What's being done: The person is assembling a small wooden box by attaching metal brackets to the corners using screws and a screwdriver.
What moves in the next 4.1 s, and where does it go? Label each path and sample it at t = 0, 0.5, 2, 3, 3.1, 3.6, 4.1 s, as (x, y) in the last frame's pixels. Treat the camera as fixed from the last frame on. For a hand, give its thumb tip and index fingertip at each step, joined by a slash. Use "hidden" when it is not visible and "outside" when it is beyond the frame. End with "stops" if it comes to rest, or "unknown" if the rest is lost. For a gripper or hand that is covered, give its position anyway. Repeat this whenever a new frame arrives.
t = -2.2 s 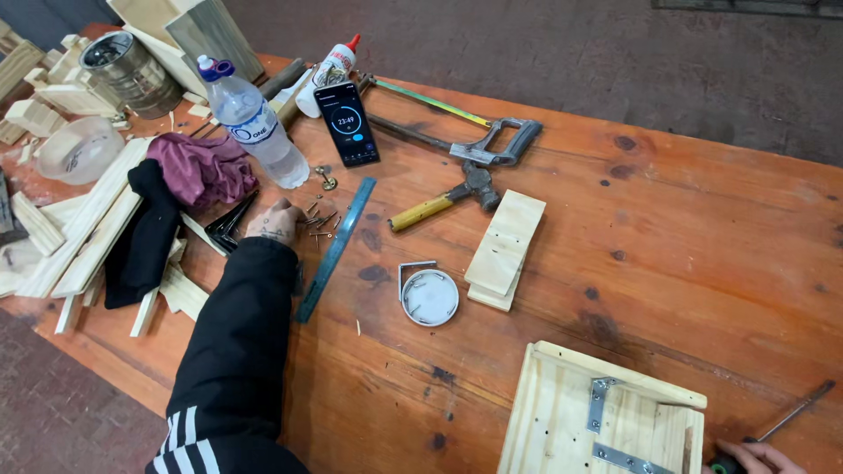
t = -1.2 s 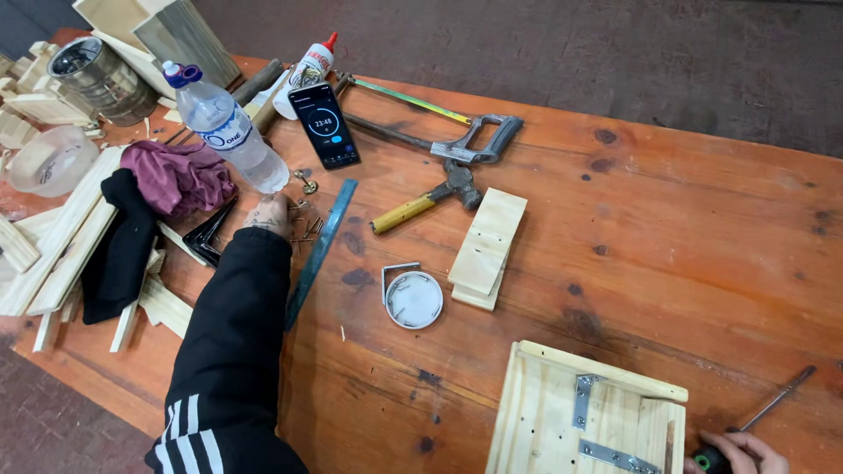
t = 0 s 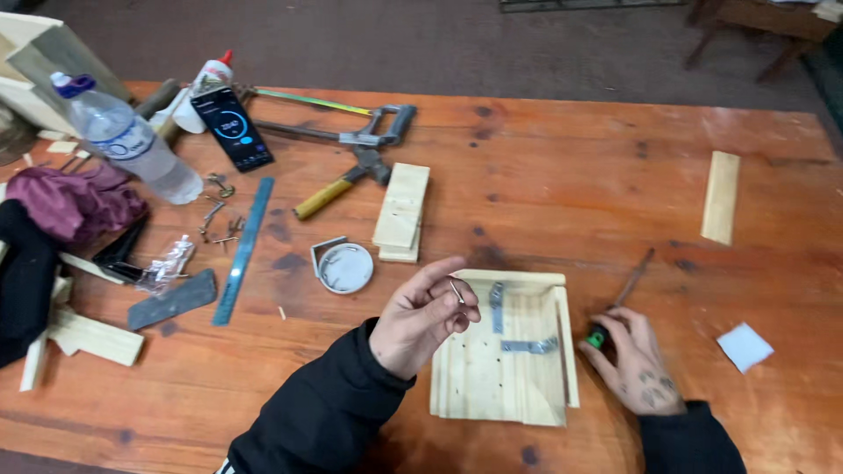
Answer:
small metal screw: (457, 292) (478, 362) (402, 302) (610, 318) (634, 303) hidden hidden
left hand: (450, 300)/(460, 266) (483, 339)/(491, 333) (395, 309)/(391, 305) (412, 298)/(413, 290) (359, 270)/(361, 269) (316, 233)/(320, 224) (331, 242)/(336, 239)
right hand: (586, 349)/(597, 321) (581, 341)/(593, 314) (605, 334)/(608, 329) (600, 328)/(608, 318) (631, 314)/(640, 306) (626, 301)/(610, 296) (618, 294)/(605, 290)

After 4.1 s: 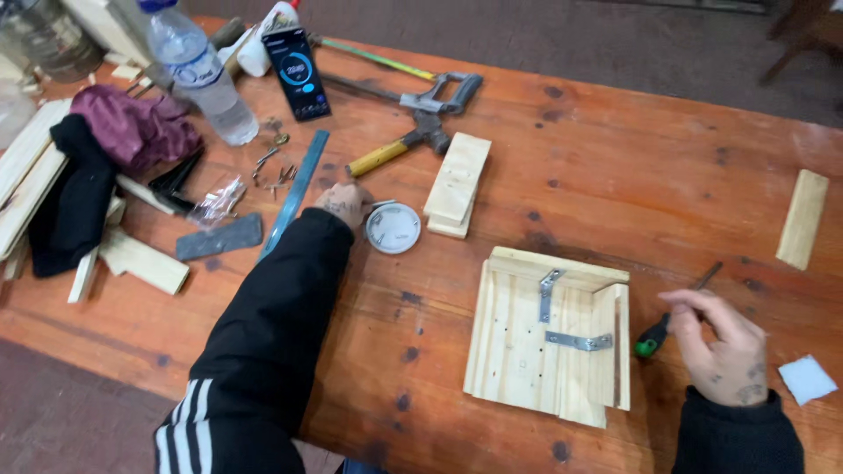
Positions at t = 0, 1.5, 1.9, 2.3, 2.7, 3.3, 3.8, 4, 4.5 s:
short wooden plank with drilled holes: (457, 176) (457, 176) (457, 176) (447, 157) (485, 352) (518, 376) stops
metal corner bracket: (377, 204) (561, 326) (621, 323) (643, 326) (651, 350) (547, 374) (514, 362) stops
left hand: (373, 208)/(378, 206) (543, 307)/(534, 300) (511, 219)/(510, 196) (449, 194)/(427, 159) (451, 382)/(456, 322) (491, 410)/(506, 350) (502, 404)/(506, 372) (500, 401)/(507, 376) (495, 400)/(507, 377)
right hand: (683, 303)/(669, 297) (589, 327)/(586, 280) (616, 317)/(617, 298) (654, 304)/(657, 296) (667, 319)/(675, 312) (544, 350)/(539, 343) (519, 348)/(519, 341) (518, 348)/(517, 341) (542, 411)/(523, 391)

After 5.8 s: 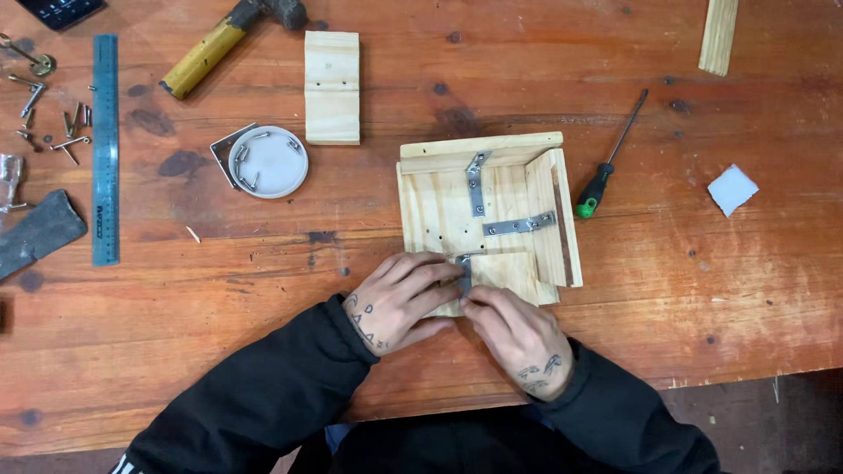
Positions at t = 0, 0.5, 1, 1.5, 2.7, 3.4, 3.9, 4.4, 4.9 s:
left hand: (458, 319)/(462, 289) (458, 318)/(460, 289) (459, 318)/(459, 285) (461, 318)/(457, 284) (281, 144)/(285, 146) (388, 254)/(396, 247) (471, 271)/(471, 263) (451, 251)/(470, 239) (457, 252)/(460, 248)
right hand: (472, 310)/(467, 306) (472, 306)/(463, 286) (468, 307)/(485, 305) (466, 310)/(469, 297) (496, 326)/(523, 350) (508, 337)/(523, 333) (496, 281)/(493, 272) (474, 276)/(467, 271) (478, 279)/(464, 276)

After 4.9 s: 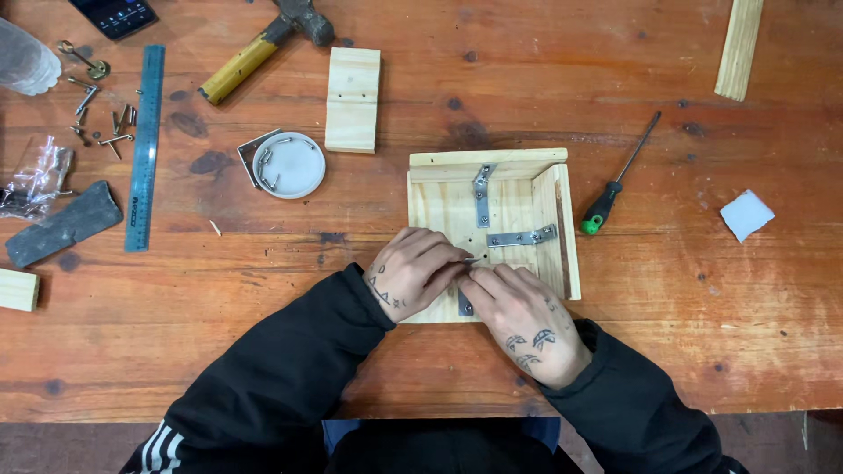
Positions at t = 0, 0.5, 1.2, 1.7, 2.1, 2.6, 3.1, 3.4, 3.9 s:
screwdriver with green and black handle: (616, 180) (616, 180) (616, 180) (616, 180) (616, 180) (614, 183) (597, 227) (574, 284) (511, 253)
left hand: (459, 261)/(463, 257) (460, 262)/(461, 258) (457, 262)/(460, 260) (458, 261)/(459, 261) (458, 261)/(456, 261) (468, 292)/(466, 275) (465, 285)/(463, 278) stops
right hand: (478, 289)/(465, 284) (467, 286)/(479, 291) (462, 287)/(473, 282) (466, 285)/(471, 282) (463, 292)/(490, 290) (616, 241)/(580, 206) unknown

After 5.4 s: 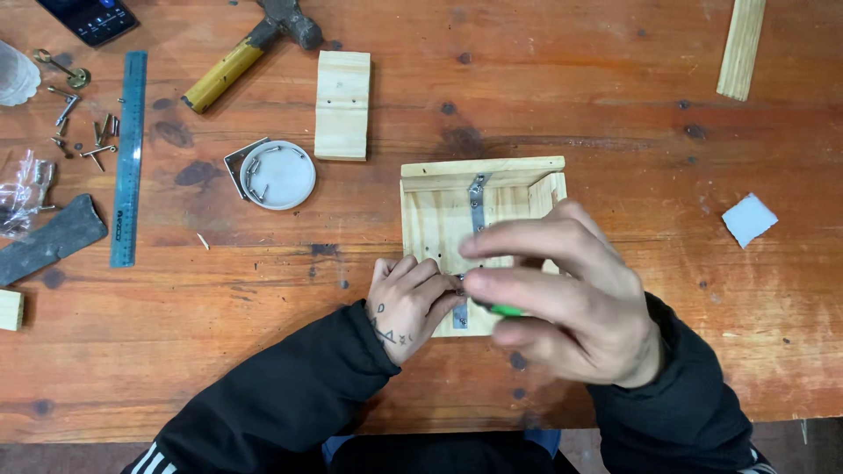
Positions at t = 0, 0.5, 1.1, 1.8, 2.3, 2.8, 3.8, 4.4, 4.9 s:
screwdriver with green and black handle: (490, 302) (481, 280) (488, 284) (494, 283) (481, 301) (482, 285) (489, 288) (481, 297) (500, 283)
left hand: (465, 292)/(458, 289) (464, 294)/(458, 288) (464, 296)/(460, 285) (464, 294)/(459, 286) (464, 293)/(458, 287) (465, 292)/(457, 287) (464, 295)/(461, 286) (470, 312)/(456, 286) (469, 313)/(463, 284)
right hand: (482, 340)/(489, 280) (508, 319)/(482, 277) (469, 325)/(494, 266) (480, 315)/(502, 271) (505, 336)/(471, 287) (490, 337)/(471, 288) (475, 335)/(496, 273) (500, 321)/(470, 276) (478, 316)/(501, 273)

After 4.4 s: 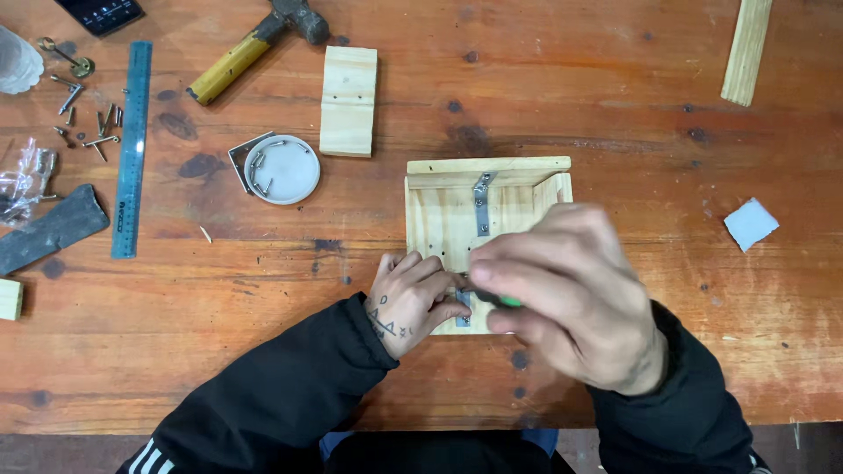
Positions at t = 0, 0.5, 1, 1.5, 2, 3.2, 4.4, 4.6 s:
screwdriver with green and black handle: (490, 294) (508, 281) (505, 288) (484, 290) (504, 258) (499, 291) (536, 323) (520, 321)
left hand: (472, 312)/(458, 285) (471, 312)/(465, 283) (468, 307)/(467, 281) (470, 309)/(466, 282) (468, 312)/(463, 283) (468, 312)/(464, 283) (465, 325)/(462, 315) (465, 326)/(463, 314)
right hand: (508, 318)/(478, 272) (484, 314)/(509, 271) (469, 315)/(506, 260) (504, 303)/(490, 284) (500, 294)/(533, 208) (523, 303)/(502, 275) (550, 336)/(555, 289) (523, 342)/(517, 296)

